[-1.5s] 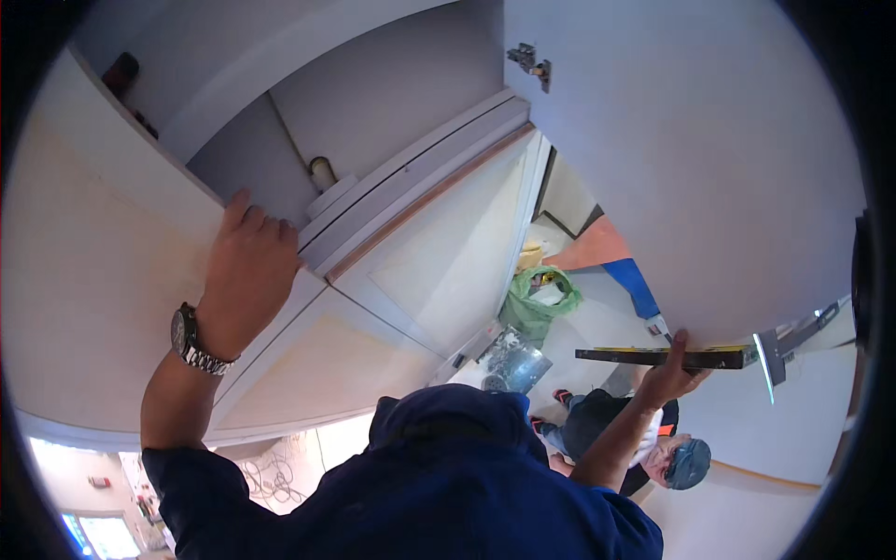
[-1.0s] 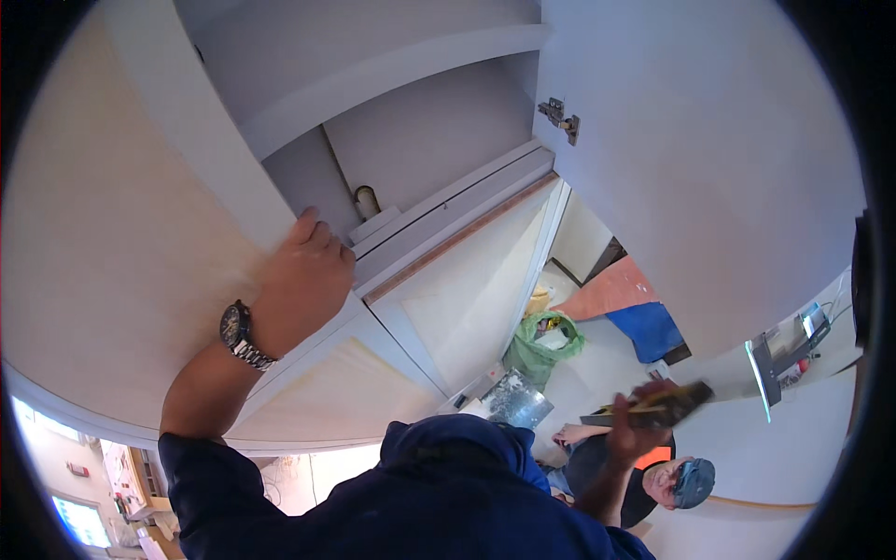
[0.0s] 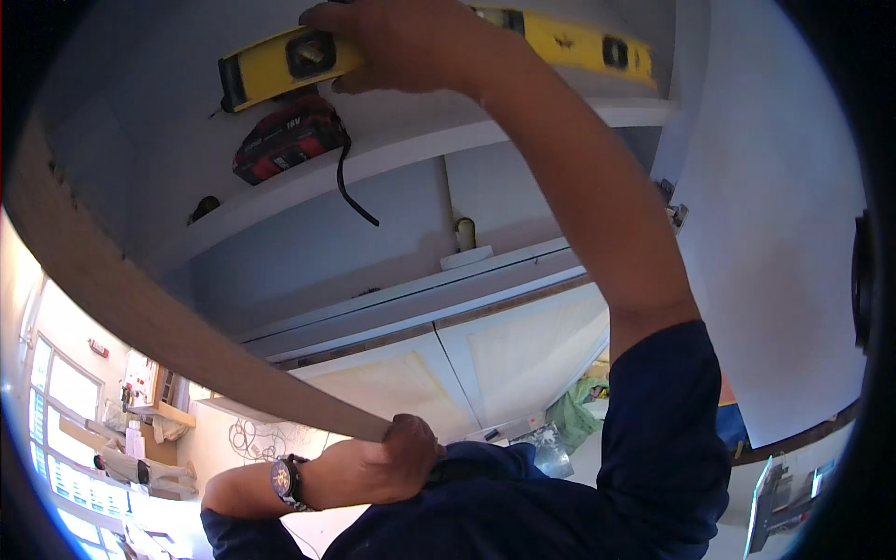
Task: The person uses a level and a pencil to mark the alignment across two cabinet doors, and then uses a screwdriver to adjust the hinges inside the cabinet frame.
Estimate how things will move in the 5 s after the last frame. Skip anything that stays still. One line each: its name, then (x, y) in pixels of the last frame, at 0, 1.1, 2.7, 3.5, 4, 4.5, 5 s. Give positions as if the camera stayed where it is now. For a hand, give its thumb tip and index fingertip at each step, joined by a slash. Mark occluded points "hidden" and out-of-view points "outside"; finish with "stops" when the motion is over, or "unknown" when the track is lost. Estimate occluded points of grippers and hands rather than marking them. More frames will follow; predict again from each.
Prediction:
yellow spirit level: (448, 31) (519, 91) stops
black pencil with yellow end: (220, 111) (170, 190) hidden (731, 435) stops
stubby yellow and black screwdriver: hidden hidden (612, 276) (639, 208) (641, 207) stops
white-framed wood panel cabinet door: (126, 287) (96, 395) (291, 216) stops
white-framed wood panel cabinet door: (777, 224) (777, 224) (777, 224) (812, 220) stops
left hand: (421, 444)/(401, 437) (427, 485)/(414, 471) (614, 293)/(612, 283) (640, 212)/(636, 221) (643, 211)/(640, 222) (650, 209)/(642, 218) (647, 206)/(640, 210)
right hand: (352, 79)/(319, 26) (198, 225)/(191, 219) (640, 302)/(642, 291) (762, 453)/(752, 441) stops

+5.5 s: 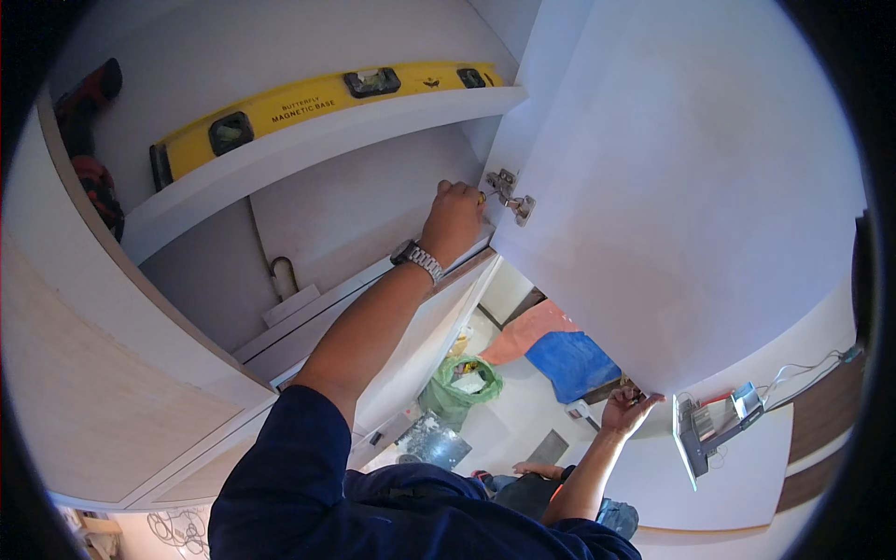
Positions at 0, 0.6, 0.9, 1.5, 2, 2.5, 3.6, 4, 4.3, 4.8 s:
black pencil with yellow end: (627, 389) (618, 417) (595, 448) hidden hidden hidden hidden hidden hidden hidden
stubby yellow and black screwdriver: (480, 199) (449, 227) (420, 321) (283, 435) (211, 461) (261, 453) (284, 407) (287, 397) stops
white-framed wood panel cabinet door: (679, 189) (685, 205) (692, 244) (673, 129) (448, 41) (425, 57) (450, 50) (446, 50) (436, 56) (426, 68)
left hand: (482, 209)/(476, 198) (455, 236)/(448, 222) (427, 335)/(422, 313) (285, 455)/(282, 418) (217, 478)/(211, 451) (290, 456)/(280, 449) (299, 406)/(278, 393) (301, 397)/(276, 379) (305, 396)/(276, 376) (309, 395)/(272, 370)
right hand: (666, 398)/(648, 385) (655, 421)/(638, 409) (624, 446)/(615, 424) (446, 451)/(427, 440) (352, 401)/(350, 408) (326, 382)/(334, 386) (332, 365)/(330, 373) (333, 365)/(328, 373) (333, 365)/(327, 372) (326, 388)/(333, 391)

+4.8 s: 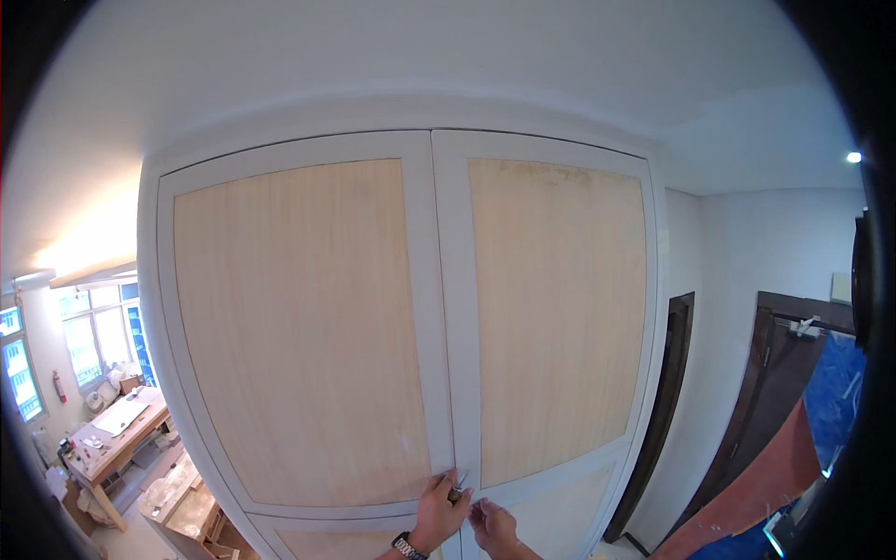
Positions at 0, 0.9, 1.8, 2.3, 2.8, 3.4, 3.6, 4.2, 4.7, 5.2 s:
black pencil with yellow end: hidden hidden (478, 508) (460, 511) (449, 512) (444, 513) (447, 514) (437, 517) (442, 518) (446, 518)
stubby yellow and black screwdriver: (456, 490) (418, 482) (418, 484) (409, 481) (406, 480) (403, 485) (410, 487) (390, 483) (409, 484) (409, 483)
white-framed wood panel cabinet door: (301, 336) (372, 347) stops
white-framed wood panel cabinet door: (557, 322) (538, 345) stops
left hand: (470, 492)/(454, 472) (439, 481)/(435, 475) (441, 483)/(435, 473) (430, 481)/(420, 468) (429, 476)/(412, 463) (421, 472)/(403, 463) (430, 475)/(410, 464) (406, 482)/(396, 468) (424, 474)/(409, 465) (424, 477)/(412, 467)
right hand: (477, 509)/(480, 515) (482, 500)/(475, 501) (464, 502)/(463, 497) (450, 499)/(449, 495) (433, 497)/(431, 491) (434, 507)/(426, 496) (438, 506)/(428, 495) (436, 507)/(420, 497) (440, 507)/(422, 498) (445, 508)/(424, 499)

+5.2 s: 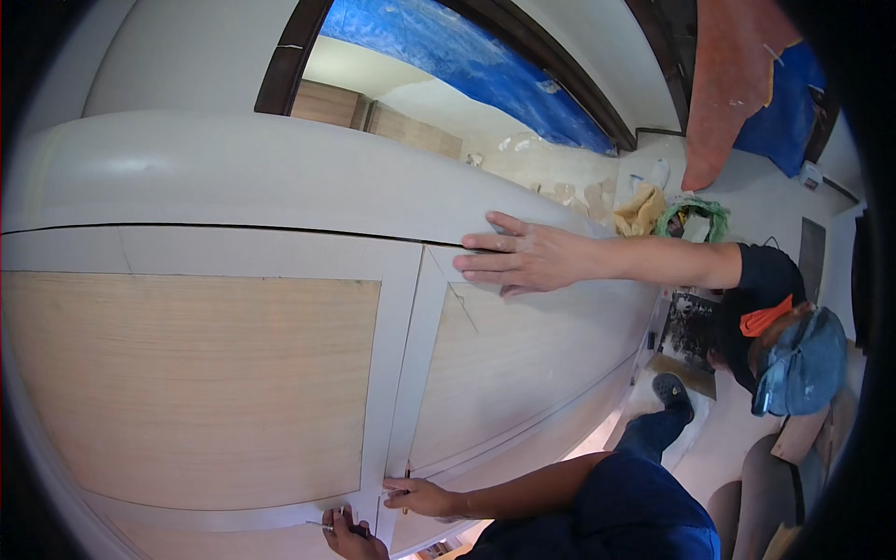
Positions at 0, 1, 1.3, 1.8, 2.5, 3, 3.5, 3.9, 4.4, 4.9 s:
black pencil with yellow end: (407, 486) (419, 474) (423, 468) (421, 474) (411, 473) (397, 447) (393, 433) (416, 436) (437, 435) (334, 459)
stubby yellow and black screwdriver: (340, 528) (339, 527) (341, 524) (355, 510) (356, 497) (359, 477) (357, 469) (373, 490) (414, 485) (395, 483)
left hand: (341, 512)/(332, 507) (341, 512)/(334, 505) (345, 509)/(340, 502) (357, 498)/(349, 490) (359, 489)/(349, 479) (360, 473)/(347, 463) (358, 464)/(345, 453) (373, 482)/(374, 477) (417, 478)/(428, 479) (398, 476)/(401, 467)
right hand: (383, 504)/(380, 488) (396, 488)/(395, 474) (403, 480)/(404, 466) (398, 471)/(398, 466) (396, 461)/(396, 460) (392, 440)/(392, 445) (386, 424)/(387, 429) (402, 433)/(404, 413) (431, 460)/(421, 423) (340, 473)/(314, 459)

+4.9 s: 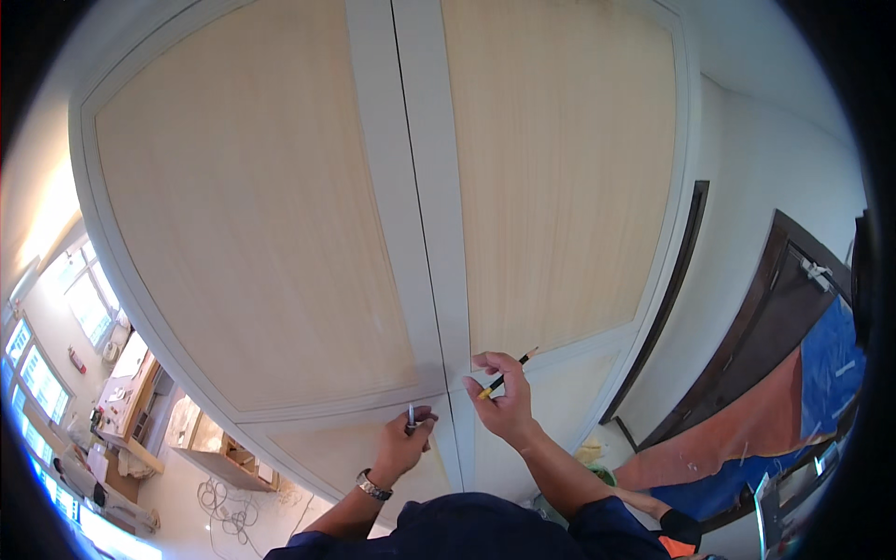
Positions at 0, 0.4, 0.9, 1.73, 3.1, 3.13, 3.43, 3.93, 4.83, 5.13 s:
black pencil with yellow end: (507, 375) (481, 347) (490, 355) outside hidden hidden hidden hidden hidden hidden
stubby yellow and black screwdriver: (410, 423) (445, 410) (446, 414) (367, 399) (539, 338) (539, 346) (548, 369) (534, 360) (538, 385) (529, 380)
left hand: (432, 423)/(432, 418) (456, 413)/(449, 393) (458, 413)/(451, 396) (385, 391)/(386, 382) (623, 508)/(639, 494) (624, 557)/(649, 539) outside (642, 417)/(663, 400) outside outside
right hand: (465, 383)/(487, 358) (445, 352)/(459, 331) (456, 356)/(472, 333) outside (519, 381)/(531, 360) (508, 386)/(520, 365) (540, 369)/(556, 356) (529, 378)/(545, 360) (522, 391)/(538, 373) (518, 386)/(534, 369)

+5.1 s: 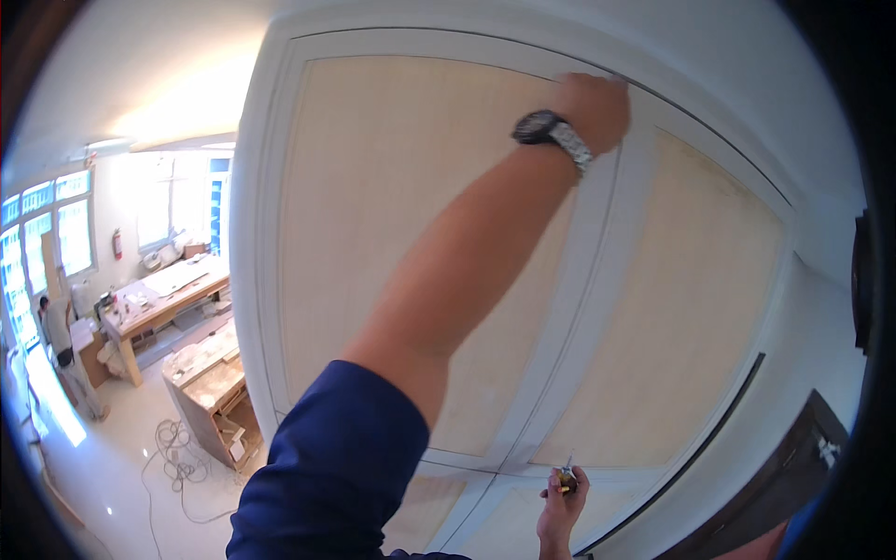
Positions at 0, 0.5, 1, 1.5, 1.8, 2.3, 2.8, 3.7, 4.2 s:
black pencil with yellow end: hidden (564, 484) (567, 487) (605, 456) (522, 502) (555, 504) (618, 496) (513, 425) (514, 433)
stubby yellow and black screwdriver: (567, 477) (556, 474) (554, 478) (583, 454) (492, 504) (458, 499) (467, 496) (483, 492) (481, 487)
left hand: (605, 105)/(604, 90) (589, 273)/(590, 224) (579, 356)/(573, 303) (537, 386)/(543, 371) (494, 509)/(509, 505) (465, 497)/(468, 497) (485, 497)/(477, 467) (500, 493)/(491, 468) (496, 490)/(493, 467)
right hand: (557, 479)/(573, 470) (540, 477)/(561, 468) (541, 478)/(558, 472) (570, 461)/(593, 443) (492, 516)/(504, 497) (521, 507)/(538, 494) (594, 488)/(608, 481) (525, 431)/(516, 428) (523, 437)/(514, 435)

